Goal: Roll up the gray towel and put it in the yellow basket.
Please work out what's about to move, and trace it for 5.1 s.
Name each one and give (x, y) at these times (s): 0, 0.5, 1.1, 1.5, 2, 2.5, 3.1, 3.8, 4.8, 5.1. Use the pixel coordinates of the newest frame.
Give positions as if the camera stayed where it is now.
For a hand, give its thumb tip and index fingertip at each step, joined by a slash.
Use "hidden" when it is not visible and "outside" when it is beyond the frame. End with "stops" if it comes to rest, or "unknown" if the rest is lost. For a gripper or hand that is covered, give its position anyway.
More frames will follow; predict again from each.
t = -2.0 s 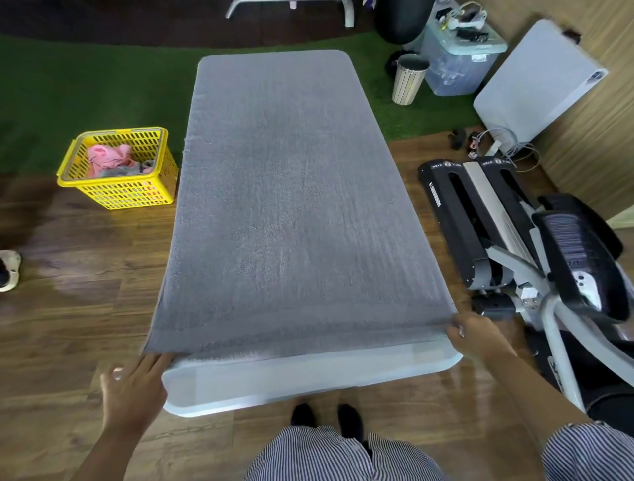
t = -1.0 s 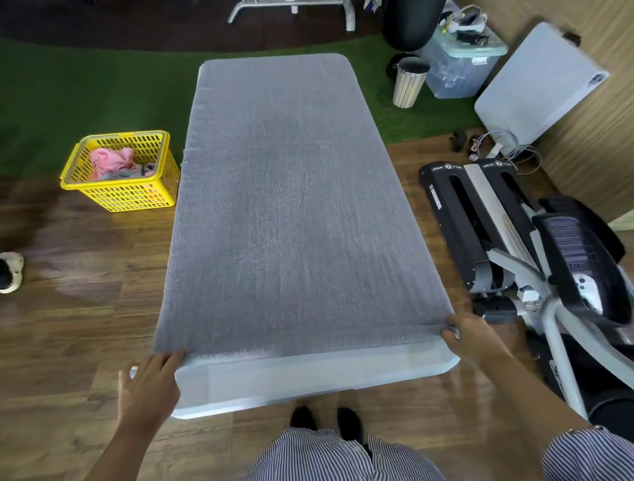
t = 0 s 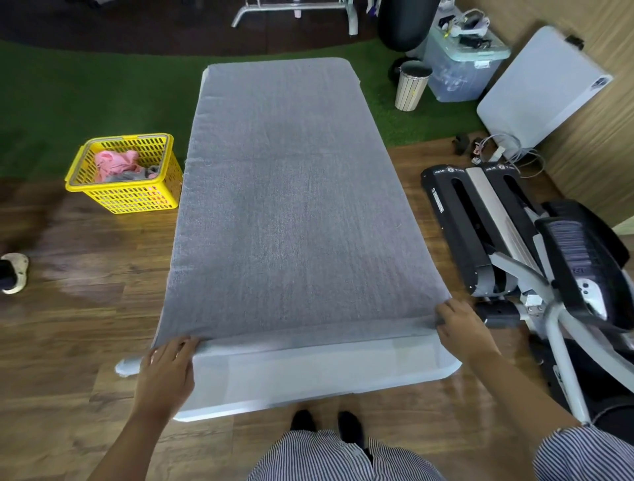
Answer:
left hand: (182, 362)/(192, 346) (200, 347)/(202, 338) (185, 362)/(197, 344) (201, 348)/(201, 337) (185, 355)/(201, 337) (203, 344)/(205, 333) (200, 339)/(203, 326) (190, 337)/(198, 324) (203, 336)/(204, 326) (201, 347)/(204, 334)
right hand: (450, 330)/(443, 325) (440, 321)/(432, 317) (445, 334)/(443, 332) (436, 332)/(432, 321) (439, 323)/(437, 324) (440, 322)/(428, 311) (443, 321)/(432, 311) (449, 320)/(436, 312) (437, 309)/(429, 302) (440, 314)/(427, 304)

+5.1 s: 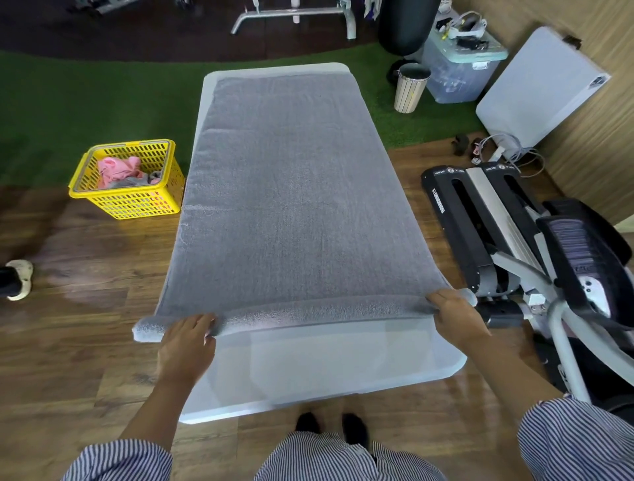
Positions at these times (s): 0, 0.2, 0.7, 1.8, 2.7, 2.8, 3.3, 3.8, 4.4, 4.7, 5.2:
gray towel: (295, 212) (295, 226) (296, 220) (294, 235) (295, 235) (296, 234) (290, 237) (291, 242) (296, 242) (297, 242) (293, 250)
left hand: (205, 350)/(208, 336) (200, 348)/(202, 349) (190, 361)/(195, 337) (189, 351)/(195, 350) (187, 345)/(189, 348) (188, 338)/(186, 338) (159, 356)/(160, 354) (167, 349)/(170, 341) (194, 348)/(196, 342) (195, 353)/(191, 336) (168, 355)/(172, 349)
right hand: (443, 314)/(429, 304) (436, 315)/(429, 315) (446, 322)/(430, 304) (446, 321)/(445, 327) (440, 319)/(437, 313) (442, 318)/(439, 306) (428, 324)/(418, 308) (437, 330)/(432, 318) (459, 329)/(450, 319) (460, 331)/(448, 311) (439, 328)/(430, 317)

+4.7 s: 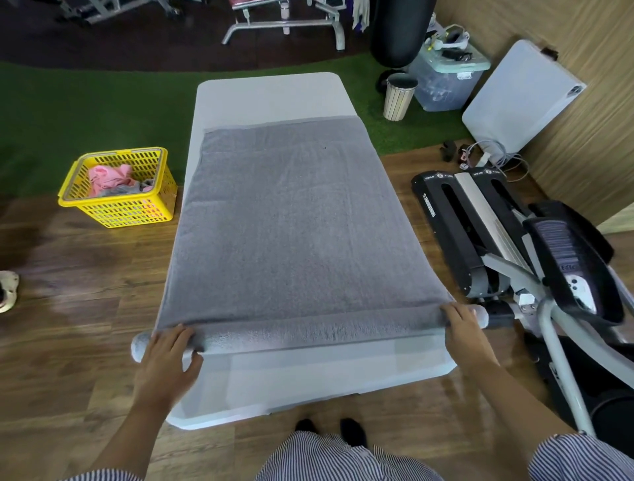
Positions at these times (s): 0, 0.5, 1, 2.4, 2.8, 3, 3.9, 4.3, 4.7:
gray towel: (295, 245) (292, 253) (295, 246) (292, 261) stops
left hand: (195, 358)/(190, 341) (168, 360)/(171, 355) (191, 359)/(190, 346) (167, 368)/(180, 348) (189, 372)/(185, 346) (183, 367)/(187, 361) (195, 359)/(199, 341) (196, 362)/(201, 343) (209, 356)/(205, 333)
right hand: (455, 328)/(443, 310) (435, 326)/(426, 316) (448, 330)/(432, 318) (431, 325)/(426, 319) (438, 334)/(426, 312) (438, 324)/(430, 313) (433, 309)/(418, 294) (427, 318)/(419, 303) (425, 318)/(414, 295)

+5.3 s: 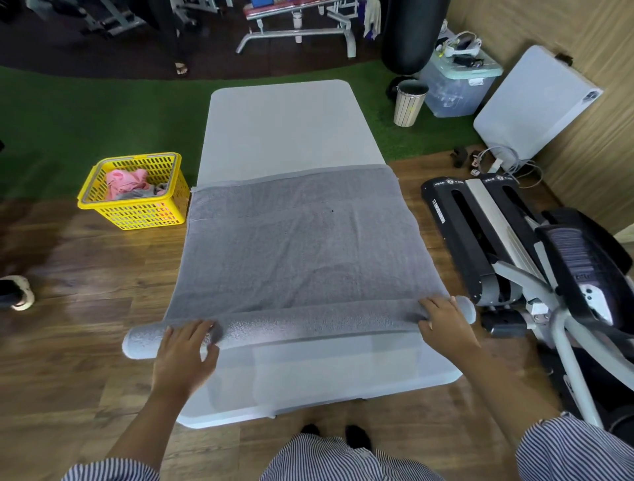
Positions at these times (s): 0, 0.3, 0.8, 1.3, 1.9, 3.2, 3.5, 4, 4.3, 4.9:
gray towel: (298, 265) (301, 268) (299, 271) (298, 272) (301, 276) (302, 291) (304, 283) (305, 292) stops
left hand: (211, 353)/(207, 333) (205, 356)/(210, 341) (198, 372)/(201, 352) (200, 352)/(200, 333) (203, 352)/(206, 329) (213, 345)/(215, 330) (221, 345)/(217, 321) (220, 336)/(220, 322) (230, 348)/(225, 320) (227, 339)/(224, 315)
right hand: (424, 320)/(420, 299) (426, 323)/(421, 314) (435, 327)/(426, 305) (434, 316)/(424, 300) (435, 318)/(425, 302) (429, 320)/(423, 309) (422, 320)/(417, 300) (424, 310)/(423, 304) (419, 323)/(416, 297) (424, 306)/(417, 286)

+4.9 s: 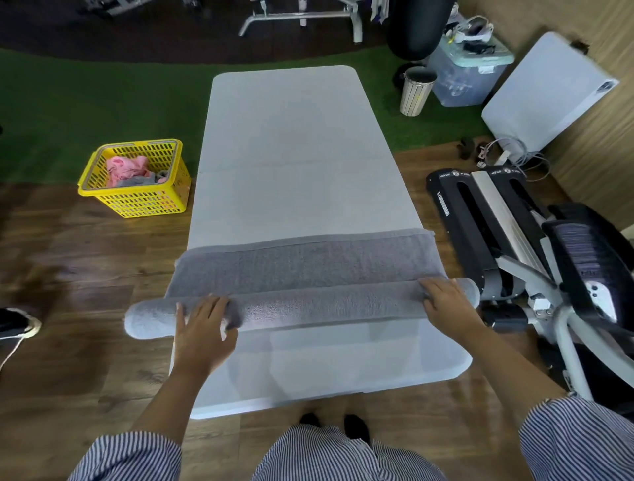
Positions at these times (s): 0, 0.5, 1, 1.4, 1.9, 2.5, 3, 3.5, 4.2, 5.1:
gray towel: (305, 285) (304, 300) (308, 305) (306, 303) (303, 291) (313, 299) (313, 295) (288, 273) (286, 272) (291, 281)
left hand: (227, 332)/(225, 307) (223, 329)/(222, 314) (227, 335)/(226, 330) (223, 318)/(221, 307) (216, 317)/(209, 300) (237, 261)/(255, 250) (239, 263)/(261, 241) (241, 259)/(261, 225) (249, 280)/(274, 222) (257, 302)/(277, 248)
right hand: (428, 302)/(421, 281) (427, 302)/(423, 293) (422, 306)/(422, 299) (416, 293)/(410, 279) (419, 285)/(408, 264) (382, 254)/(356, 240) (336, 244)/(365, 221) (299, 260)/(291, 233) (299, 299)/(301, 239) (310, 308)/(305, 248)

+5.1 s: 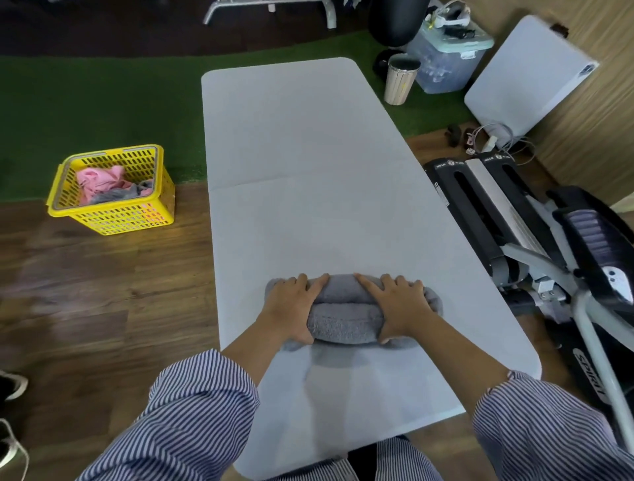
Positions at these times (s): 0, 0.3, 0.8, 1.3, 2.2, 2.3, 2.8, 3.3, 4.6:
gray towel: (347, 310) (346, 322) (204, 343) (40, 352) (9, 162) (6, 147) (36, 116) (84, 138) (131, 177)
left hand: (313, 338)/(325, 274) (321, 349)/(314, 290) (171, 391)/(147, 325) outside outside outside (5, 118)/(17, 103) (66, 152)/(69, 131) (91, 183)/(90, 181)
right hand: (372, 338)/(358, 271) (370, 348)/(353, 289) (235, 363)/(208, 306) (82, 370)/(77, 304) (33, 183)/(48, 145) (27, 166)/(43, 133) (56, 133)/(66, 114) (94, 148)/(98, 132) (145, 180)/(143, 168)

